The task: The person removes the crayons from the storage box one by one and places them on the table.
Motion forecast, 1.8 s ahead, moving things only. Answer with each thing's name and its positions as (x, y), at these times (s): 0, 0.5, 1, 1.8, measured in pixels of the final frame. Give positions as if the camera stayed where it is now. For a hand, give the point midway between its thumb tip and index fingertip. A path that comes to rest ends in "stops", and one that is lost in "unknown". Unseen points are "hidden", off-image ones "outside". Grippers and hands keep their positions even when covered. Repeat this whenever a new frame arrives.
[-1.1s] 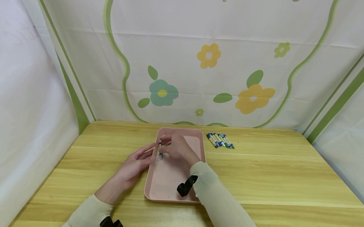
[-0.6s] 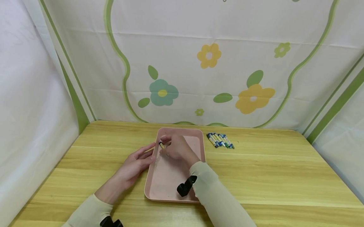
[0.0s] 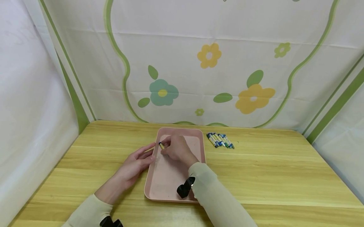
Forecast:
dark blue crayon with yellow wrapper: (163, 148) (165, 145) (164, 139) (168, 133)
right hand: (160, 150) (164, 146) (162, 140) (167, 133)

